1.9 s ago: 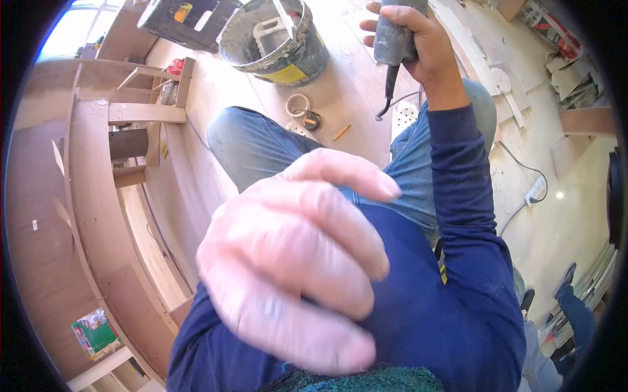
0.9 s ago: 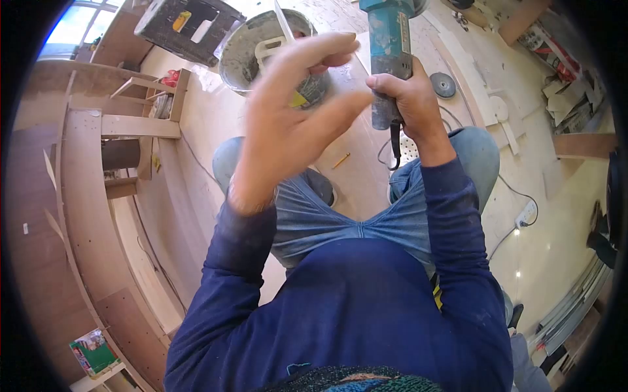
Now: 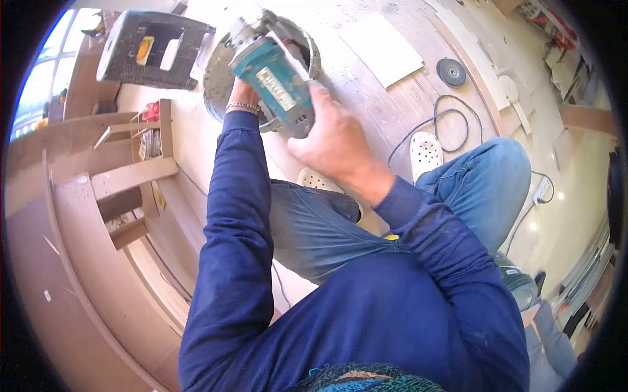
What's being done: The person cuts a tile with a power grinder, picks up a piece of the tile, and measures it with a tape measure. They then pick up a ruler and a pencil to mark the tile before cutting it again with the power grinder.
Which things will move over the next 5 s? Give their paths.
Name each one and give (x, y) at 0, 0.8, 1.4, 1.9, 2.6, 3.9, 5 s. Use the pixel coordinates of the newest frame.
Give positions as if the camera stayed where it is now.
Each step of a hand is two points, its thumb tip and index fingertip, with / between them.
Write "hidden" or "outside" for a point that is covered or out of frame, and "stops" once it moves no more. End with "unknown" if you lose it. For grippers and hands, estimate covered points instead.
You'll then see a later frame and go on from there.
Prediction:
teal angle grinder: (272, 78) (267, 68) (264, 69) (263, 69) (265, 70) (267, 75) (264, 69)
left hand: (261, 55)/(268, 47) (276, 57)/(277, 45) (276, 56)/(280, 50) unknown
right hand: (298, 132)/(314, 84) (284, 112)/(301, 76) (280, 111)/(297, 78) (279, 111)/(296, 81) (282, 112)/(297, 82) (285, 116)/(302, 83) (282, 111)/(297, 79)

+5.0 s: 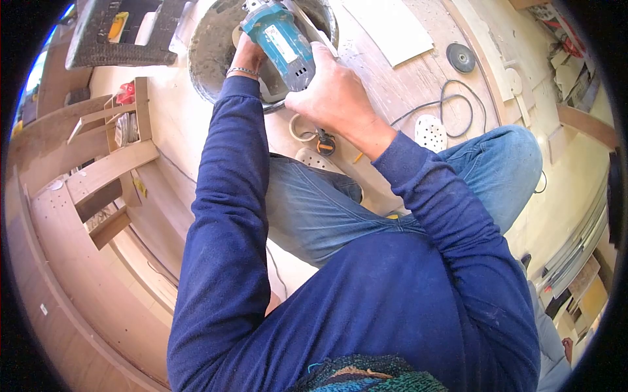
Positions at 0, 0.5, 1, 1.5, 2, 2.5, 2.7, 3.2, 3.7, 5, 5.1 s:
teal angle grinder: (279, 40) (284, 48) (294, 60) (297, 63) (295, 63) (297, 65) (297, 65) (296, 59) (298, 63) stops
right hand: (301, 93)/(319, 55) (304, 101)/(324, 62) (310, 113)/(334, 73) (314, 119)/(336, 71) (313, 120)/(335, 70) (314, 122)/(336, 72) (316, 120)/(337, 73) (316, 117)/(338, 69) (311, 118)/(339, 72) (318, 123)/(341, 73) (317, 123)/(339, 73)

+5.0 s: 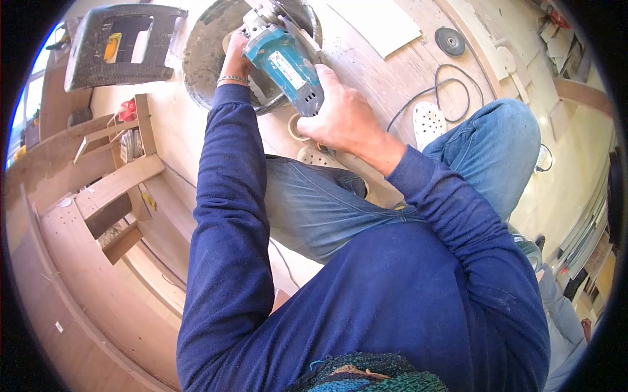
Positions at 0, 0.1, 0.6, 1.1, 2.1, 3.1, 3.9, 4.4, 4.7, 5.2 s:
right hand: (307, 116)/(325, 66) (307, 115)/(324, 66) (303, 114)/(324, 66) (307, 118)/(326, 67) (309, 122)/(328, 71) (303, 115)/(325, 69) (305, 118)/(327, 72) (312, 123)/(329, 72) (305, 124)/(332, 78) (306, 125)/(333, 77)

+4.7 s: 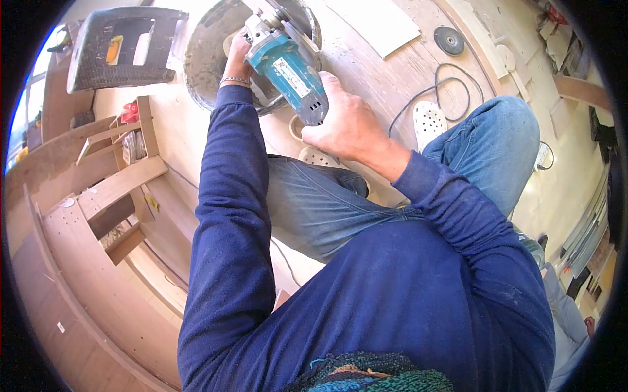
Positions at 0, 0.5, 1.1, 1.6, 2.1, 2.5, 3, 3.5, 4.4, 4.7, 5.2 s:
right hand: (304, 122)/(331, 77) (305, 123)/(331, 77) (308, 126)/(332, 79) (312, 124)/(330, 73) (305, 126)/(333, 81) (316, 130)/(332, 77) (304, 125)/(332, 80) (303, 129)/(334, 85) (312, 131)/(335, 84) stops

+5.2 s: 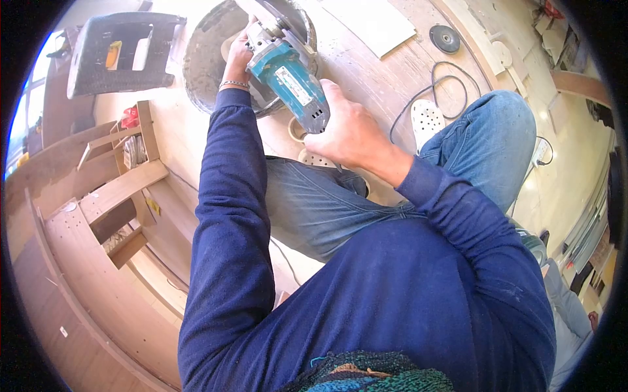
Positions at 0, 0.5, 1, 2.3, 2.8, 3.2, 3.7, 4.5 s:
teal angle grinder: (287, 77) (293, 85) (289, 80) (291, 82) (296, 90) (291, 82) (296, 91) (294, 87)
left hand: (264, 34)/(258, 16) (265, 29)/(260, 15) (264, 27)/(260, 15) (268, 29)/(258, 15) (259, 18)/(273, 23) (266, 31)/(261, 17) (270, 32)/(263, 17) (262, 27)/(265, 17)
right hand: (311, 132)/(331, 83) (312, 138)/(335, 90) (308, 135)/(332, 87) (316, 138)/(334, 88) (321, 146)/(337, 91) (302, 132)/(334, 91) (321, 147)/(336, 90) (307, 136)/(336, 93)

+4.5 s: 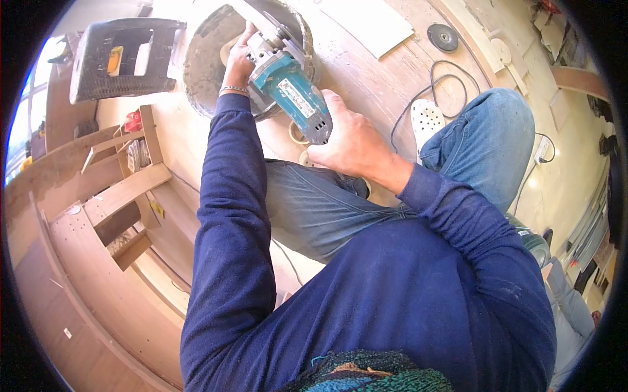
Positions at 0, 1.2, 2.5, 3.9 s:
left hand: (260, 32)/(262, 22) (250, 23)/(267, 24) (268, 65)/(267, 46) (249, 51)/(277, 43)
right hand: (303, 138)/(332, 95) (311, 150)/(328, 93) (313, 145)/(326, 86) (310, 141)/(323, 93)

